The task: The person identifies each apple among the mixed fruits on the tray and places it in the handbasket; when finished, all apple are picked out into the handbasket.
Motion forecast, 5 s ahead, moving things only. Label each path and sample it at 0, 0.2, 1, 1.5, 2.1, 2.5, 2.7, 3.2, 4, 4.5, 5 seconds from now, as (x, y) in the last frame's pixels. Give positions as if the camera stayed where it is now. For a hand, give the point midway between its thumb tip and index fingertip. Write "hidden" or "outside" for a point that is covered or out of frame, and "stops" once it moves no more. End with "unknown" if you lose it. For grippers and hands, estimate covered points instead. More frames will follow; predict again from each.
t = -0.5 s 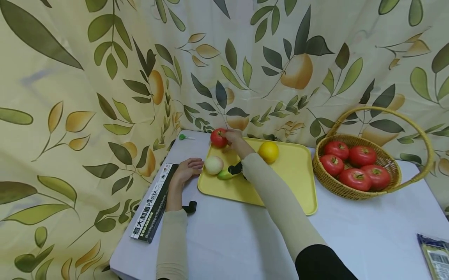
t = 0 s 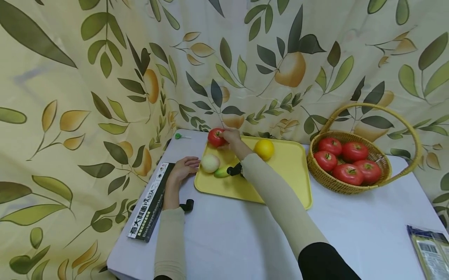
red apple: (217, 138) (217, 136) (233, 133) (250, 131) (269, 132) (278, 133) (287, 133) (303, 135) (333, 144) (347, 146) (353, 151)
right hand: (228, 132) (229, 130) (246, 126) (263, 125) (283, 126) (292, 127) (300, 128) (317, 130) (348, 137) (364, 140) (369, 146)

